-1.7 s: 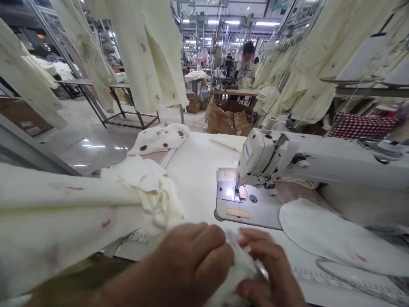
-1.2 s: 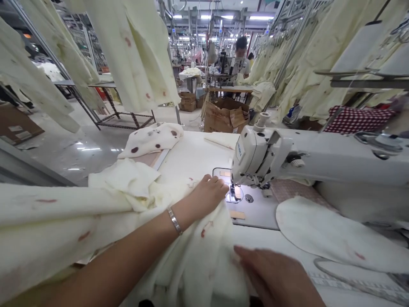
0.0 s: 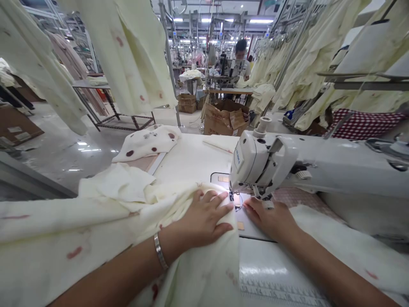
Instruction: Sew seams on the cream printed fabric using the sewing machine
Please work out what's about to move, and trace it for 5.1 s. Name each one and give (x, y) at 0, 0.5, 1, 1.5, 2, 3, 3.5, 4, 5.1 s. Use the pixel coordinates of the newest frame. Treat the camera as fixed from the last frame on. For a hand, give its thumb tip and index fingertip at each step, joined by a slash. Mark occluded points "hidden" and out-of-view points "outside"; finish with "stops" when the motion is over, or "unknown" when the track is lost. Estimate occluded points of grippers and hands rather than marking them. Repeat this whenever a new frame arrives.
cream printed garment panel: (169, 223) (174, 220) (179, 216) (178, 211) (173, 201) (169, 194) (169, 195) (167, 198) (168, 191)
right hand: (247, 203)/(249, 204) (247, 204)/(248, 205) (244, 217)/(236, 214) (244, 217)/(236, 214) (239, 221)/(241, 219) (243, 223)/(234, 221) (235, 232)/(233, 228) (238, 236)/(239, 241) (251, 197)/(246, 206)

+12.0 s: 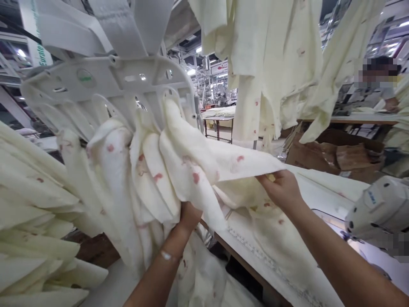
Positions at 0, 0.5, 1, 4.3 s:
cream printed garment panel: (230, 166) (207, 195) stops
cream printed garment panel: hidden (221, 232) (280, 243) (307, 245)
right hand: (255, 169)/(254, 167) (251, 205)/(246, 197) outside unknown

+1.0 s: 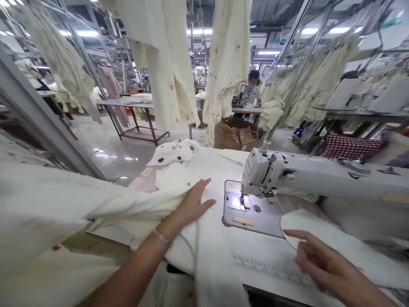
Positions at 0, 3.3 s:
cream printed garment panel: (201, 230) (215, 228)
rounded cream fabric piece: (336, 243) (322, 227)
left hand: (218, 201)/(214, 182) (255, 227)/(253, 213)
right hand: (282, 255)/(272, 239) (358, 243)/(364, 216)

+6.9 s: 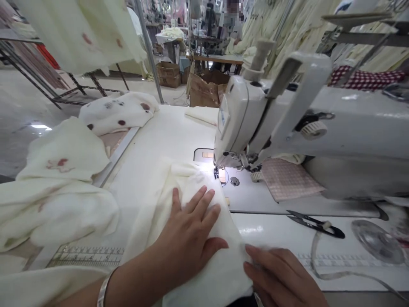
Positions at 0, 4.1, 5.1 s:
cream printed garment panel: (169, 230) (160, 231) (164, 208)
left hand: (224, 235)/(220, 208) (206, 189)/(202, 176) (226, 214)/(222, 182)

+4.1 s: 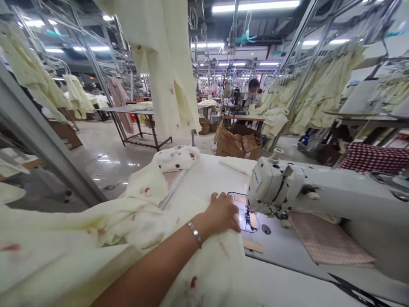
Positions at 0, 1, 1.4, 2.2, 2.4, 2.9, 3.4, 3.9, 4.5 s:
cream printed garment panel: (201, 260) (208, 239) (209, 247) (208, 235) (211, 242) (212, 251) (207, 239) (208, 223) (205, 207)
left hand: (241, 229)/(236, 216) (261, 257)/(255, 225) (286, 290)/(267, 269) (256, 252)/(250, 253) (237, 203)/(243, 206) (240, 199)/(242, 202) (267, 259)/(261, 227) (259, 277)/(252, 263) (247, 236)/(247, 238)

